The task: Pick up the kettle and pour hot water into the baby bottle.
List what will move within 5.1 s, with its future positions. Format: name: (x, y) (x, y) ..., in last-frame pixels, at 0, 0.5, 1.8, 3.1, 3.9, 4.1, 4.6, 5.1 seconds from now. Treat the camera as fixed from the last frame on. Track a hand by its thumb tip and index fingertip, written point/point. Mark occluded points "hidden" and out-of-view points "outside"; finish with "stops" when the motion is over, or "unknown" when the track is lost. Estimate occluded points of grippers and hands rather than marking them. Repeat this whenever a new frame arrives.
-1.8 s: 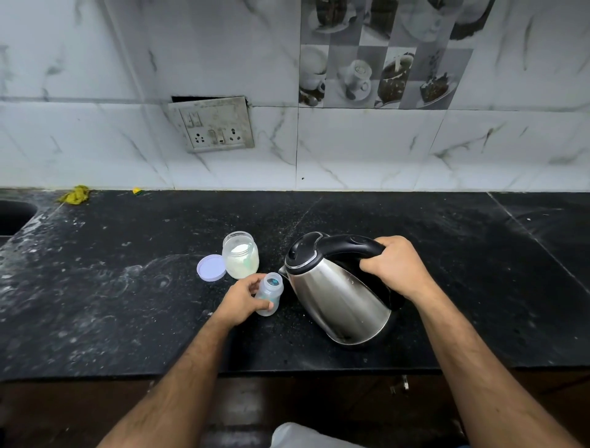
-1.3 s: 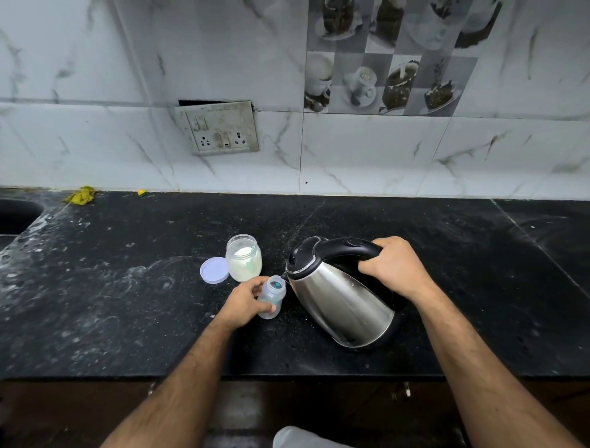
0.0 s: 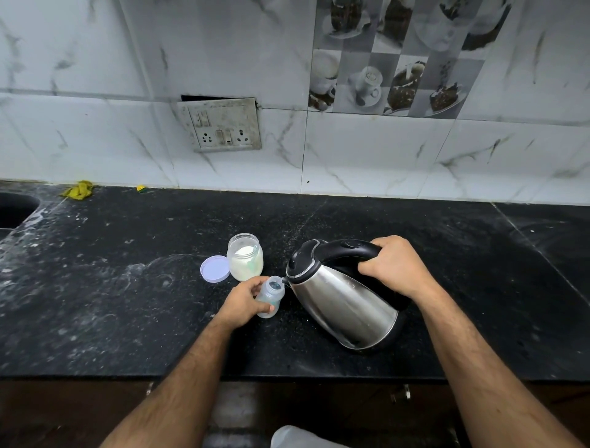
steel electric kettle: (343, 297) (342, 296) (343, 298) (342, 301) (336, 298) (334, 294) (328, 253) (317, 194)
clear baby bottle: (270, 297) (269, 298) (267, 299) (269, 303) (271, 298) (273, 296) (276, 294) (291, 284)
left hand: (271, 315)/(273, 285) (270, 315)/(273, 285) (268, 318)/(271, 287) (271, 323)/(272, 292) (275, 315)/(275, 284) (280, 311)/(275, 282) (281, 310)/(276, 283) (295, 297)/(290, 274)
right hand: (363, 268)/(368, 269) (361, 268)/(364, 267) (360, 268)/(365, 268) (359, 270)/(363, 270) (357, 269)/(359, 270) (357, 268)/(361, 268) (366, 238)/(375, 239) (344, 187)/(351, 188)

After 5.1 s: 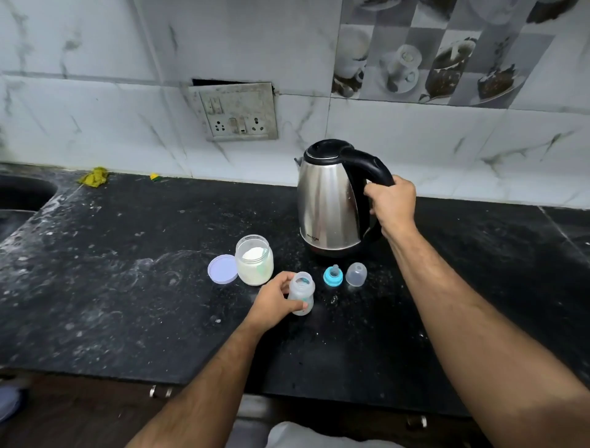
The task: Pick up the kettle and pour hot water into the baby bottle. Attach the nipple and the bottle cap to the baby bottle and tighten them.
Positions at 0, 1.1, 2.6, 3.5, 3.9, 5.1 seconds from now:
clear baby bottle: (301, 294) (307, 278) (308, 313) (309, 320) stops
bottle nipple with blue ring: (333, 275) (333, 275) (338, 280) (311, 304) stops
left hand: (305, 309)/(301, 282) (311, 292)/(306, 266) (310, 330)/(311, 299) (312, 335)/(310, 306) stops
right hand: (367, 192)/(375, 193) (366, 211)/(368, 208) (331, 289)/(341, 262) (308, 312)/(306, 293) (299, 318)/(311, 282) (306, 313)/(318, 297)

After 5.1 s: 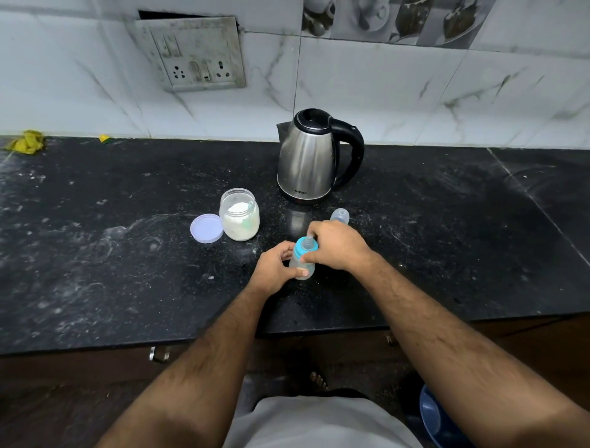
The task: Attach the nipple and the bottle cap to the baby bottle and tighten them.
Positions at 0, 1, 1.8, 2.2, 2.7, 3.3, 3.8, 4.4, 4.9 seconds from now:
left hand: (307, 276)/(303, 252) (307, 276)/(303, 252) (307, 276)/(305, 252) (306, 277)/(304, 250) (304, 273)/(301, 250) (307, 274)/(303, 252) (306, 272)/(301, 254) (313, 280)/(306, 251) (301, 278)/(288, 249)
right hand: (302, 255)/(311, 240) (300, 259)/(301, 244) (298, 258)/(301, 242) (298, 261)/(300, 238) (296, 257)/(303, 241) (293, 254)/(307, 240) (298, 255)/(305, 239) (305, 260)/(310, 234) (337, 226)/(355, 206)

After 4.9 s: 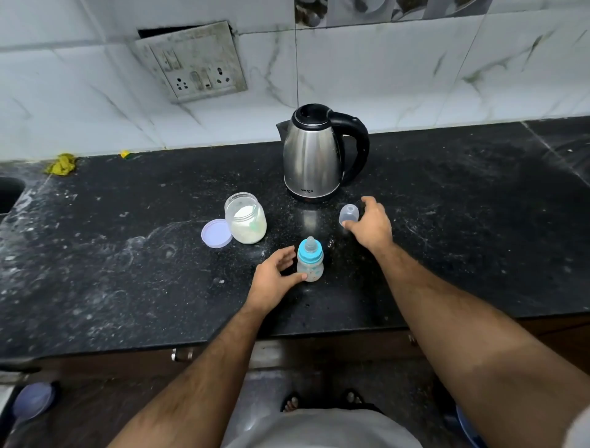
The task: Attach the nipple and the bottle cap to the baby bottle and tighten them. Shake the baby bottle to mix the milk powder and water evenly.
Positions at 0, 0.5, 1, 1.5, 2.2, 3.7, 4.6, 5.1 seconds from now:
clear baby bottle: (311, 268) (310, 268) (310, 268) (311, 269) (309, 269) (377, 234) (380, 264) (384, 241)
bottle nipple with blue ring: (311, 249) (311, 249) (311, 249) (311, 249) (311, 249) (395, 199) (388, 222) (402, 202)
clear dome bottle cap: (348, 215) (344, 216) (315, 221) (310, 247) (309, 247) (405, 188) (395, 207) (412, 188)
left hand: (307, 279)/(294, 250) (305, 275)/(293, 245) (309, 275)/(303, 246) (309, 274)/(303, 247) (310, 274)/(303, 249) (307, 294)/(287, 268) stops
right hand: (345, 223)/(363, 201) (341, 223)/(350, 211) (315, 230)/(317, 207) (313, 258)/(309, 235) (310, 259)/(308, 232) (389, 211)/(418, 177) (388, 236)/(400, 192) (400, 217)/(413, 180)

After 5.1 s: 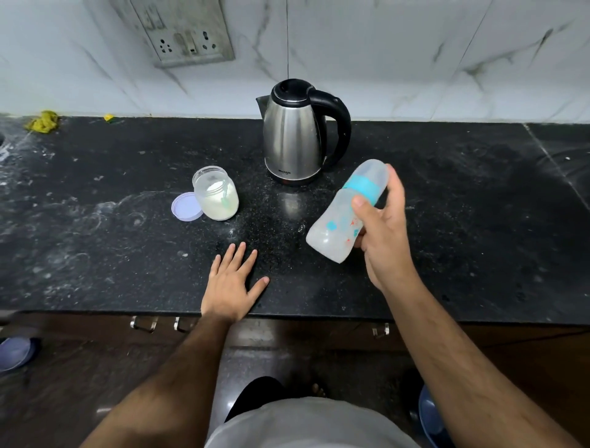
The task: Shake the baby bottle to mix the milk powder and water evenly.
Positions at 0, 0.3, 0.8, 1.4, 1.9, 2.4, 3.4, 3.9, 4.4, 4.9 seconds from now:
clear baby bottle: (337, 227) (334, 227) (311, 254) (306, 249) (317, 223) (295, 259) (316, 242) (311, 238) (313, 230) (305, 246)
bottle nipple with blue ring: (362, 188) (361, 189) (320, 211) (314, 206) (339, 183) (298, 215) (328, 199) (324, 194) (332, 189) (318, 203)
clear dome bottle cap: (371, 174) (369, 176) (323, 195) (316, 190) (346, 171) (300, 200) (333, 183) (330, 179) (338, 175) (323, 188)
right hand: (352, 202)/(376, 166) (349, 203)/(375, 170) (314, 225)/(330, 180) (309, 217)/(326, 175) (326, 195)/(349, 164) (292, 228)/(304, 185) (320, 214)/(342, 171) (314, 212)/(338, 168) (320, 200)/(346, 166) (312, 215)/(332, 175)

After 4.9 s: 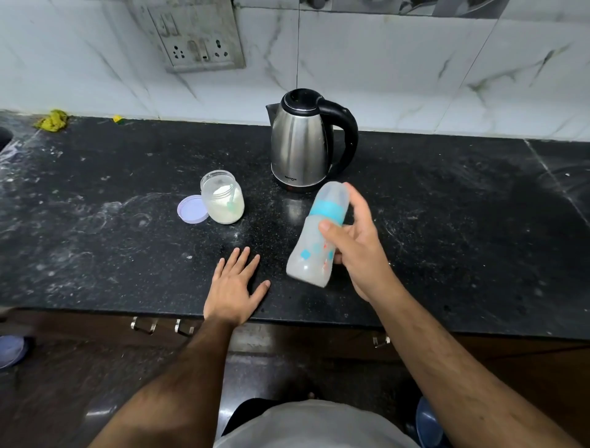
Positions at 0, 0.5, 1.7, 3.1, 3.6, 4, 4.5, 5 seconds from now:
clear baby bottle: (313, 252) (328, 238) (325, 257) (328, 240) (316, 260) (312, 265) (327, 240) (314, 265)
bottle nipple with blue ring: (327, 211) (349, 199) (336, 215) (351, 203) (327, 219) (324, 222) (350, 203) (322, 222)
clear dome bottle cap: (333, 196) (355, 186) (340, 200) (358, 191) (331, 205) (327, 207) (357, 192) (323, 207)
right hand: (322, 222)/(342, 183) (337, 210)/(358, 179) (327, 225)/(344, 187) (337, 213)/(363, 183) (322, 227)/(341, 190) (314, 235)/(334, 195) (339, 215)/(361, 185) (315, 234)/(332, 190)

